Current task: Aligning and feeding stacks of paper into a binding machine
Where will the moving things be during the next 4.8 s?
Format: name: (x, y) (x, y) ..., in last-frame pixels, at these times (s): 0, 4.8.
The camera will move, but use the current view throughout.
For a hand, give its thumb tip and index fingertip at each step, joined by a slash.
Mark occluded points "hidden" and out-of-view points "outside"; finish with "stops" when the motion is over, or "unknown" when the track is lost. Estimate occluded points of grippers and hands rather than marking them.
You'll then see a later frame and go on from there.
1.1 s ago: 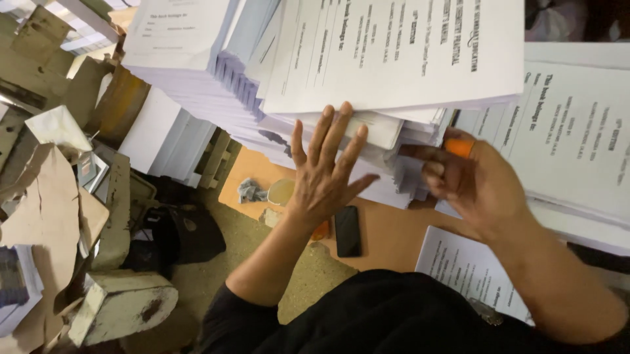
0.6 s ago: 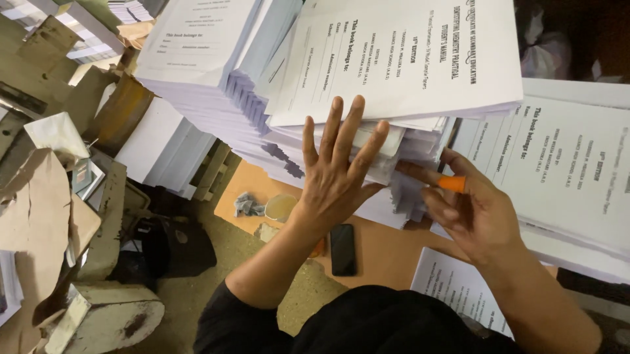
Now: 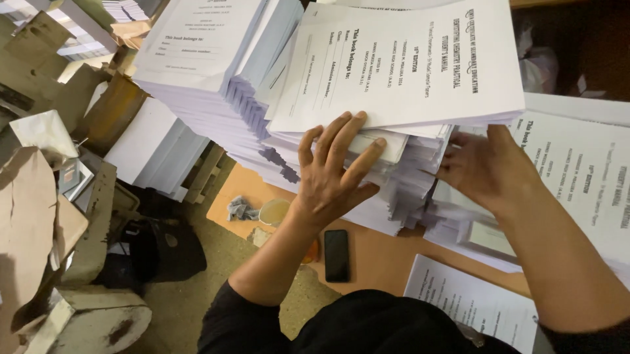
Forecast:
thick stack of printed manuals: (394, 84) outside
left hand: (380, 170)/(381, 143) (485, 233)/(497, 211)

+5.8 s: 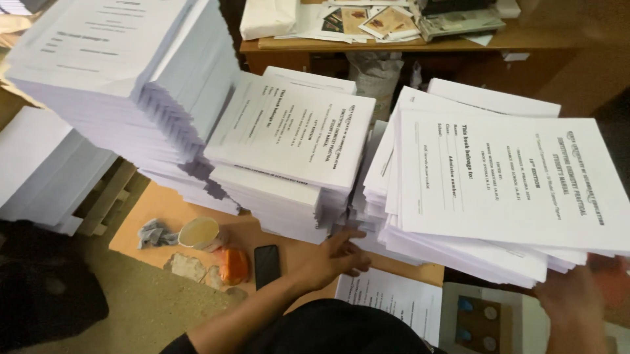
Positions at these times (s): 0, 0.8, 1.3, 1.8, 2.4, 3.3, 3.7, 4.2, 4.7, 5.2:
left hand: (366, 257)/(364, 236) (387, 327)/(388, 320) outside outside outside outside outside outside/(324, 345) outside outside/(334, 347)
right hand: (541, 276)/(547, 253) (477, 311)/(468, 295) outside outside outside outside outside outside outside/(444, 343) outside/(441, 349)

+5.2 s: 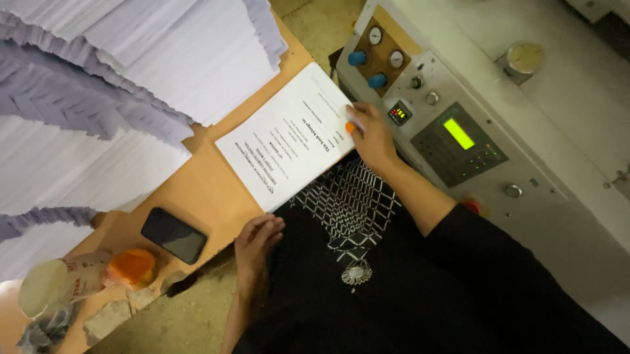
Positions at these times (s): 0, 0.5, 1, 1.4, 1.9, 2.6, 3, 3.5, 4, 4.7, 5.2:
unbound white printed booklet: (289, 138) (289, 132) (285, 132) (291, 129) (291, 122) (287, 107) (291, 174) (266, 157) (262, 136) (257, 133) (269, 185)
left hand: (271, 222)/(271, 216) (292, 204)/(271, 176) (285, 197)/(269, 177) (283, 201)/(268, 178) (269, 187)/(263, 181) (227, 209)/(233, 205) (291, 233)/(275, 224) (247, 218)/(238, 205) (209, 194)/(204, 178) (226, 194)/(212, 181) (224, 211)/(227, 202)
right hand: (350, 128)/(347, 109) (350, 125)/(346, 106) (349, 126)/(344, 105) (359, 125)/(370, 107) (367, 133)/(369, 125) (310, 201)/(311, 171) (332, 203)/(338, 186) (292, 193)/(292, 166) (271, 161)/(272, 139) (267, 166)/(270, 141) (317, 171)/(292, 161)

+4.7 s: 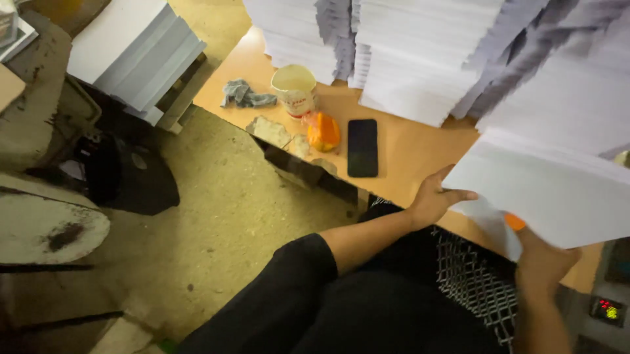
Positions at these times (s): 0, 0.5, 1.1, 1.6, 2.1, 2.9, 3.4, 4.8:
unbound white printed booklet: (546, 192) (478, 217) (493, 216) (536, 197) (543, 206) (557, 217) (568, 210) (568, 210)
left hand: (476, 193)/(473, 173) (449, 196)/(460, 194) (428, 170)/(418, 149) (464, 166)/(459, 146) (461, 182)/(456, 159) (507, 198)/(483, 164) outside unknown
right hand: (516, 215)/(545, 207) (524, 259)/(522, 231) (513, 260)/(530, 245) (562, 225)/(589, 215) (555, 231)/(590, 223) (586, 235)/outside (589, 225)/outside outside

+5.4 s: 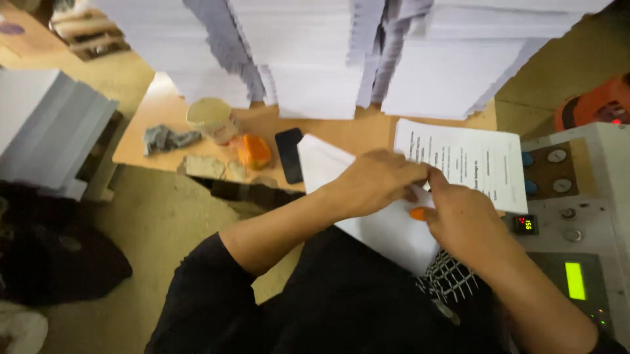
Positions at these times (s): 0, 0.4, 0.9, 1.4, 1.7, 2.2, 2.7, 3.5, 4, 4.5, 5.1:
unbound white printed booklet: (374, 216) (389, 177) (376, 180) (376, 143) (385, 85) (372, 117) (379, 104) (396, 177) (398, 131) (388, 132) (444, 211)
left hand: (408, 187)/(413, 188) (389, 259)/(393, 251) (347, 221)/(337, 213) (339, 191)/(334, 183) (343, 143)/(323, 117) (332, 140)/(322, 125) (339, 136)/(320, 115) (352, 196)/(347, 171) (346, 127)/(339, 114) (347, 139)/(335, 121) (390, 201)/(385, 183)
right hand: (425, 210)/(424, 173) (485, 203)/(472, 175) (395, 219)/(408, 211) (388, 184)/(391, 170) (389, 139)/(398, 120) (367, 145)/(399, 136) (382, 148)/(399, 127) (418, 201)/(427, 187) (427, 150)/(444, 128) (421, 149)/(437, 136) (468, 217)/(485, 209)

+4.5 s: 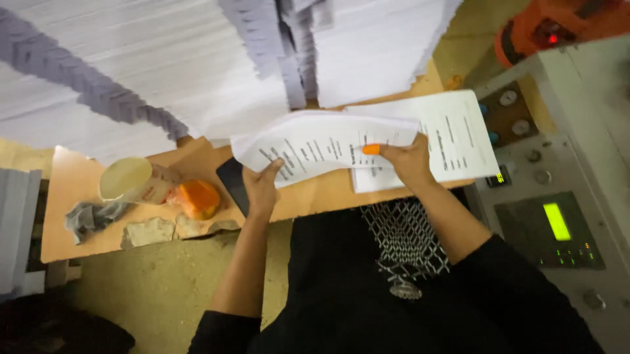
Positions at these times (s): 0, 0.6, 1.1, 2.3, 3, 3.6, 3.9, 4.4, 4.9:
unbound white printed booklet: (325, 146) (405, 213) (393, 138) (382, 157) stops
unbound white printed booklet: hidden hidden hidden outside outside (294, 135) (310, 184) (313, 205) (303, 210)
black smartphone: (232, 184) (232, 184) (232, 184) (232, 184) (232, 184) (232, 184) (232, 184) (232, 180) (197, 194)
left hand: (286, 158)/(267, 142) (352, 213)/(342, 192) (349, 145)/(336, 138) (197, 33)/outside outside (247, 216)/(252, 201) (281, 233)/(278, 235) (260, 194)/(250, 178) (228, 201)/(213, 185)
right hand: (366, 153)/(378, 133) (433, 214)/(447, 196) (433, 131)/(451, 108) (390, 153)/(415, 120) (363, 216)/(351, 181) (320, 226)/(323, 208) (316, 235)/(326, 205) (332, 249)/(339, 218) (328, 251)/(332, 221)

